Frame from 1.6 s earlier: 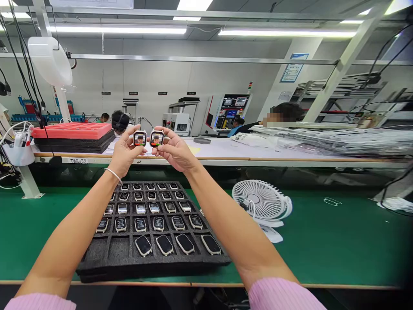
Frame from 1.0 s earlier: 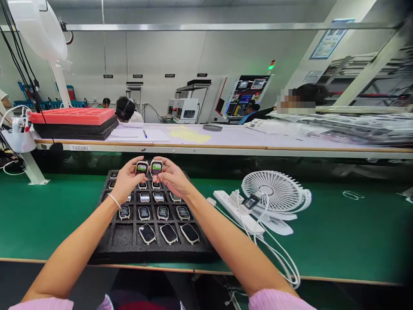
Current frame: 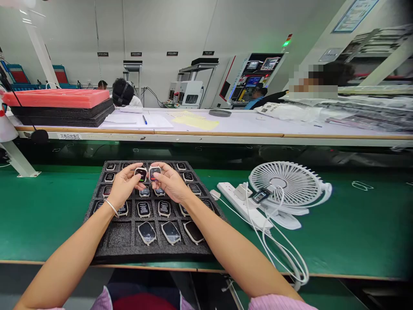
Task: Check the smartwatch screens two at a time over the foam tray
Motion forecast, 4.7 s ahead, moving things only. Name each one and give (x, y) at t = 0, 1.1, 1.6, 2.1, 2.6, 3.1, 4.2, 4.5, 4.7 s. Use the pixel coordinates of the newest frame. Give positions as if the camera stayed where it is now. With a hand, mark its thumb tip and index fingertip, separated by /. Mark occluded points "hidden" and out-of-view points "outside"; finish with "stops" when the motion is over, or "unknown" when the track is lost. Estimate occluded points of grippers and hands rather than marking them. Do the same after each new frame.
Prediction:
silver smartwatch body: (140, 175) (139, 179) (139, 181) (139, 178) (97, 236) (101, 209) stops
silver smartwatch body: (155, 174) (154, 179) (155, 179) (153, 178) (123, 234) (118, 205) stops
silver smartwatch body: (147, 232) (147, 232) (147, 232) (147, 232) (147, 232) (147, 232) (157, 247) (160, 251) (155, 240)
silver smartwatch body: (170, 232) (170, 232) (170, 232) (170, 232) (170, 232) (170, 232) (169, 239) (164, 218) (163, 202)
black foam compartment tray: (154, 212) (154, 212) (154, 212) (154, 212) (154, 212) (154, 212) (155, 211) (152, 197) (151, 193)
left hand: (143, 176)/(142, 165) (137, 176)/(140, 169) (141, 178)/(141, 171) (146, 187)/(140, 168) (96, 242)/(101, 226) (138, 234)/(137, 230) (173, 296)/(167, 284) (160, 261)/(163, 256) (158, 242)/(156, 238)
right hand: (153, 175)/(152, 167) (154, 178)/(153, 171) (153, 177)/(153, 172) (151, 187)/(151, 168) (124, 241)/(122, 221) (176, 217)/(174, 208) (168, 241)/(169, 237) (163, 219)/(164, 219) (163, 201)/(162, 197)

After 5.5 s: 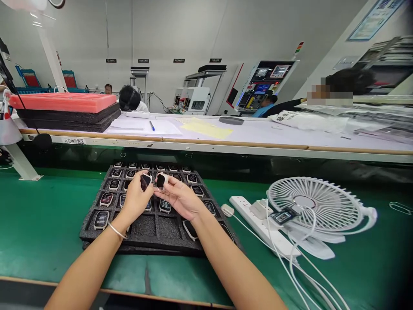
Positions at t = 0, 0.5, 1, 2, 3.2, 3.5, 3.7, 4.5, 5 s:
silver smartwatch body: (146, 182) (146, 183) (148, 184) (146, 185) (149, 198) (149, 199) (150, 200) (158, 198) (158, 200)
silver smartwatch body: (161, 181) (161, 182) (163, 184) (164, 184) (171, 195) (172, 194) (170, 196) (174, 195) (175, 197)
left hand: (150, 184)/(148, 172) (152, 186)/(145, 171) (153, 187)/(148, 175) (154, 187)/(147, 175) (156, 201)/(149, 188) (156, 200)/(149, 189) (156, 201)/(150, 190) (161, 200)/(158, 188) (161, 203)/(158, 193)
right hand: (163, 184)/(160, 177) (165, 184)/(159, 180) (168, 185)/(159, 178) (168, 185)/(160, 181) (175, 197)/(164, 193) (177, 197)/(163, 192) (175, 199)/(163, 196) (173, 202)/(170, 189) (173, 201)/(170, 192)

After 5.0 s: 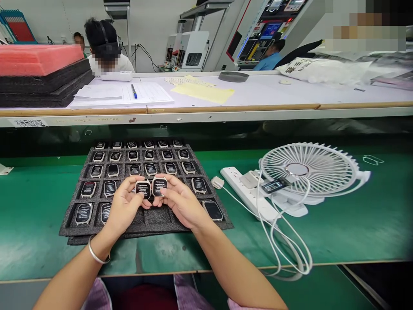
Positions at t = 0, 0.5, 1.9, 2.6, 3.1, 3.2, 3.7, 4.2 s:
silver smartwatch body: (143, 189) (143, 190) (146, 192) (146, 190) (141, 191) (140, 192) (130, 194) (148, 189)
silver smartwatch body: (159, 187) (160, 186) (163, 187) (162, 187) (162, 188) (177, 238) (172, 197) (165, 185)
right hand: (158, 189)/(156, 177) (158, 193)/(155, 178) (159, 190)/(158, 178) (158, 189)/(157, 178) (161, 204)/(161, 176) (172, 262)/(176, 223) (181, 213)/(169, 177) (173, 174)/(161, 173)

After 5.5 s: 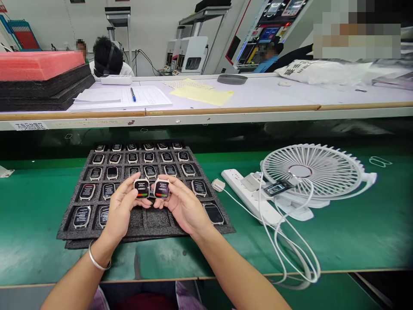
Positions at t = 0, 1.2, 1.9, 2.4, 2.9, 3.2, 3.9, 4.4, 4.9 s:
silver smartwatch body: (141, 188) (141, 188) (141, 188) (145, 191) (145, 190) (143, 188) outside (110, 30) (133, 175)
silver smartwatch body: (161, 189) (160, 187) (160, 187) (164, 189) (164, 190) (161, 188) outside (178, 17) (158, 174)
left hand: (139, 187)/(140, 174) (146, 197)/(139, 174) (150, 194)/(141, 174) (146, 193)/(145, 179) (145, 194)/(145, 178) (142, 191)/(143, 176) (124, 25)/outside (140, 60)/outside (142, 186)/(135, 159)
right hand: (167, 183)/(159, 178) (160, 198)/(158, 177) (158, 196)/(156, 177) (159, 191)/(159, 180) (158, 195)/(159, 180) (162, 186)/(158, 178) unknown

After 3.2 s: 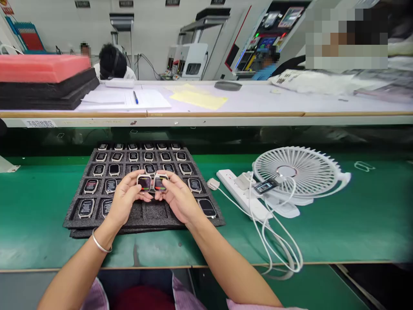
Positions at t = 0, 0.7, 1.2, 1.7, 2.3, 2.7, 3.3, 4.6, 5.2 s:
silver smartwatch body: (144, 182) (125, 29) (128, 55) (136, 168) (139, 185) (139, 185) (140, 185) (141, 200) (140, 199)
silver smartwatch body: (161, 183) (177, 16) (178, 42) (158, 168) (157, 184) (157, 184) (158, 181) (163, 198) (161, 195)
left hand: (144, 184)/(144, 172) (138, 50)/outside (148, 74)/(128, 13) (144, 178)/(138, 155) (143, 190)/(140, 174) (141, 190)/(139, 174) (142, 189)/(139, 174) (137, 195)/(140, 188) (135, 195)/(139, 187)
right hand: (162, 180)/(158, 174) outside (176, 70)/(172, 14) (158, 179)/(153, 156) (157, 191)/(152, 175) (155, 191)/(152, 175) (158, 187)/(154, 171) (160, 201)/(159, 190) (162, 195)/(158, 188)

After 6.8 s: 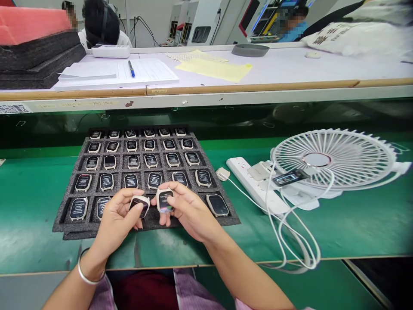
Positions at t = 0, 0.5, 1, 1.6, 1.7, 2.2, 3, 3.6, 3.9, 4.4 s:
silver smartwatch body: (139, 206) (134, 206) (131, 211) stops
silver smartwatch body: (165, 201) (161, 200) (155, 210) stops
silver smartwatch body: (182, 206) (182, 206) (182, 206) (191, 205) (200, 206) (131, 163) (126, 173) stops
silver smartwatch body: (217, 204) (217, 204) (215, 204) (213, 205) (216, 207) (160, 174) (144, 176) (148, 178) stops
left hand: (144, 203)/(142, 194) (140, 215)/(138, 193) (141, 213)/(139, 192) (193, 210)/(182, 200) (195, 213)/(195, 206) (142, 165)/(136, 152) (135, 174)/(129, 159) (138, 175)/(133, 161) stops
right hand: (165, 198)/(160, 190) (159, 210)/(155, 187) (187, 203)/(184, 180) (207, 201)/(210, 195) (209, 205)/(209, 196) (160, 173)/(153, 164) (151, 176)/(139, 161) (155, 182)/(143, 166) stops

